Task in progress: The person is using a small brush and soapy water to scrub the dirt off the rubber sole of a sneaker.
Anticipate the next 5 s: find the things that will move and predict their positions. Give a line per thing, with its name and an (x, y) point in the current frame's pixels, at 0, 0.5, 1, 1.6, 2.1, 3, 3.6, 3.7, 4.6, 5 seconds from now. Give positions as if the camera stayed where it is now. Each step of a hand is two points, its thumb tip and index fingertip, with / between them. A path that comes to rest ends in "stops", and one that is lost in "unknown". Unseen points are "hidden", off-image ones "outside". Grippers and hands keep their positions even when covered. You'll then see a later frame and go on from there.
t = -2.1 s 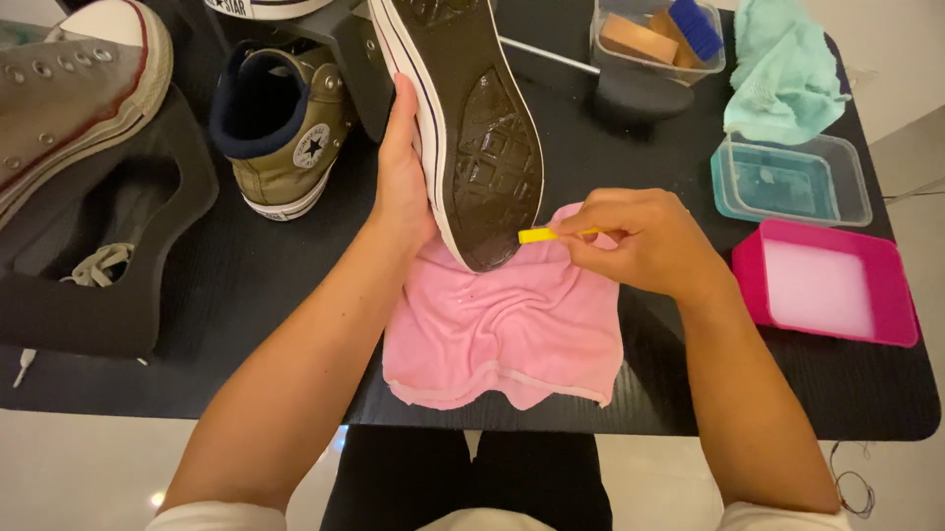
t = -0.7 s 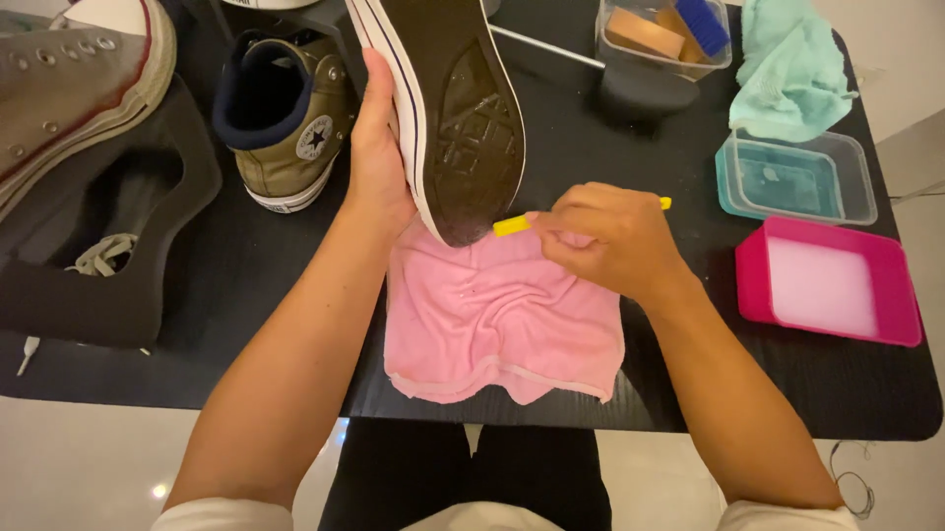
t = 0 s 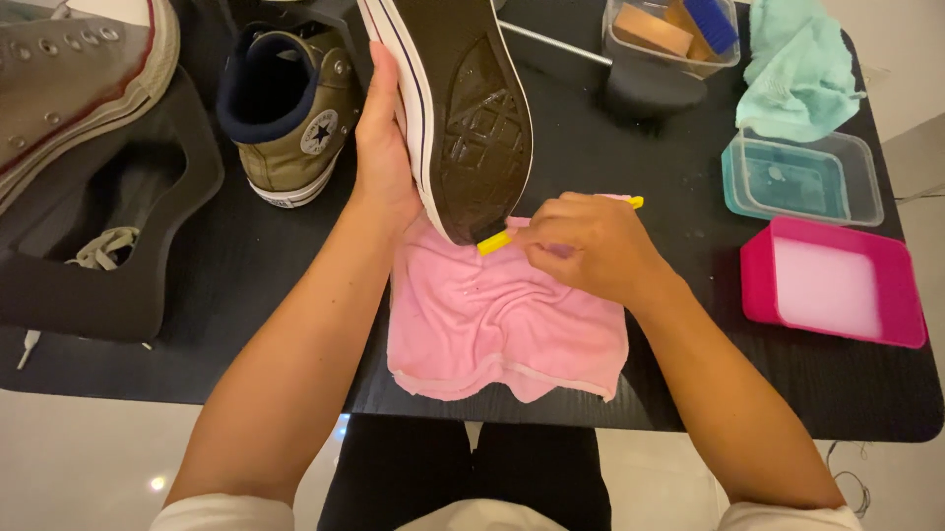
sneaker with dark brown rubber sole: (455, 81) (478, 82) (472, 76) (472, 71) (448, 57) (478, 98) (471, 84) (466, 84) (468, 62) (453, 56)
small yellow brush: (526, 232) (522, 247) (526, 241) (614, 169) (800, 234) (842, 291) (841, 298) (851, 298) (869, 333) (846, 332)
left hand: (380, 49)/(455, 32) (415, 74)/(480, 66) (394, 63)/(480, 53) (407, 74)/(469, 55) (390, 83)/(433, 50) (441, 90)/(485, 41) (422, 87)/(464, 29) (419, 89)/(462, 33) (406, 90)/(447, 34) (398, 97)/(448, 50)
right hand: (534, 237)/(516, 250) (530, 245)/(511, 254) (533, 239)/(525, 252) (627, 181)/(615, 155) (816, 250)/(818, 234) (856, 307)/(842, 295) (869, 317)/(848, 305) (868, 313)/(854, 302) (854, 343)/(865, 323) (848, 341)/(860, 321)

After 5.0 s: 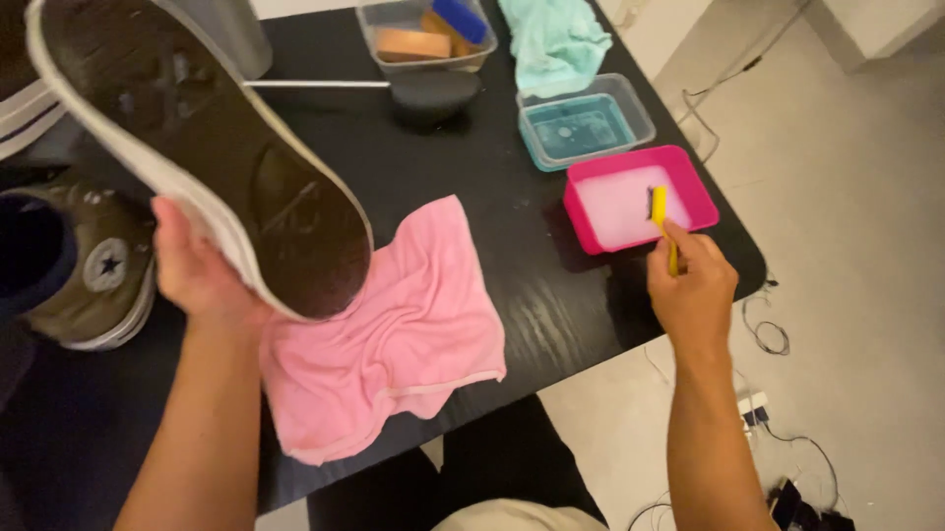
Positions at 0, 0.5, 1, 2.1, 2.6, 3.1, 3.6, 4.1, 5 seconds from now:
sneaker with dark brown rubber sole: (210, 145) (244, 160) (238, 160) (235, 158) (232, 155) (238, 155) (213, 160) (205, 159) (214, 159)
small yellow brush: (664, 232) (489, 229) (362, 261) (371, 279) (382, 258) (382, 268) (374, 281) (389, 249) (375, 271)
left hand: (167, 205)/(207, 138) (163, 183)/(244, 139) (157, 172)/(242, 136) (143, 178)/(226, 139) (142, 175)/(227, 135) (150, 175)/(235, 138) (92, 175)/(197, 130) (91, 174)/(182, 124) (103, 185)/(183, 124)
right hand: (670, 238)/(669, 219) (502, 240)/(491, 218) (360, 261)/(367, 267) (372, 275)/(372, 285) (389, 255)/(375, 268) (384, 265)/(377, 279) (372, 281)/(391, 286) (391, 259)/(389, 260) (375, 279)/(380, 287)

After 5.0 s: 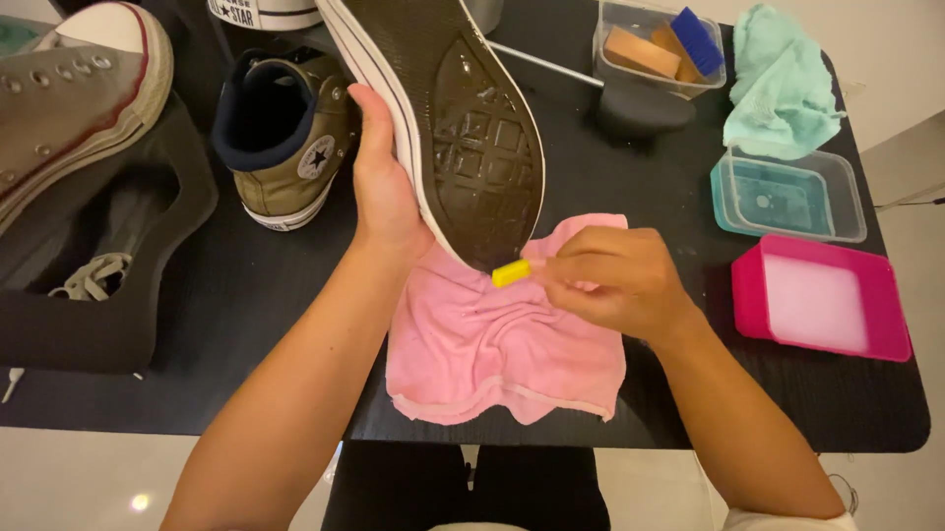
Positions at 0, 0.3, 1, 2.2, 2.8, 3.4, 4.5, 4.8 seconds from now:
small yellow brush: (543, 265) (538, 265) (528, 278) (534, 285) (544, 274) (538, 276) (565, 260) (537, 289)
right hand: (538, 273)/(542, 282) (537, 262)/(562, 281) (532, 280)/(525, 287) (534, 294)/(529, 290) (539, 285)/(543, 288) (535, 284)/(543, 285) (554, 268)/(564, 270) (540, 292)/(528, 294)

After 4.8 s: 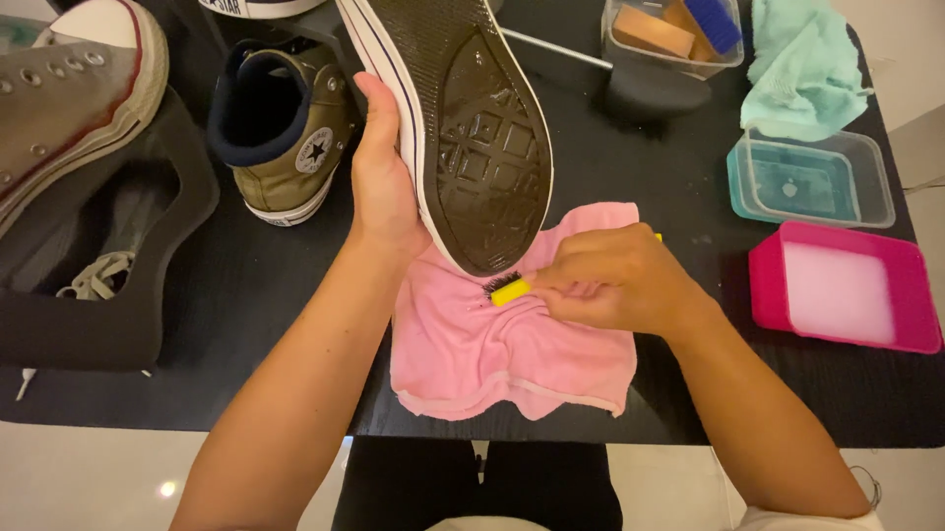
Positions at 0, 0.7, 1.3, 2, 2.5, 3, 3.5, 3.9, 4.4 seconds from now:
sneaker with dark brown rubber sole: (458, 100) (464, 104) (475, 108) (462, 102) (462, 100) (456, 95) (446, 93) (445, 91) (435, 87)
small yellow brush: (543, 282) (542, 275) (538, 271) (566, 255) (524, 269) (525, 274) (551, 263) (569, 245) (559, 259)
left hand: (363, 76)/(442, 48) (370, 80)/(442, 57) (383, 83)/(463, 65) (368, 76)/(446, 57) (379, 86)/(468, 79) (362, 72)/(453, 61) (347, 72)/(433, 38) (347, 72)/(432, 40) (331, 69)/(409, 28)
right hand: (546, 285)/(534, 287) (545, 276)/(551, 284) (543, 279)/(538, 284) (564, 260)/(564, 268) (547, 262)/(547, 284) (534, 277)/(544, 286) (549, 259)/(551, 270) (559, 248)/(566, 253) (552, 260)/(555, 265)

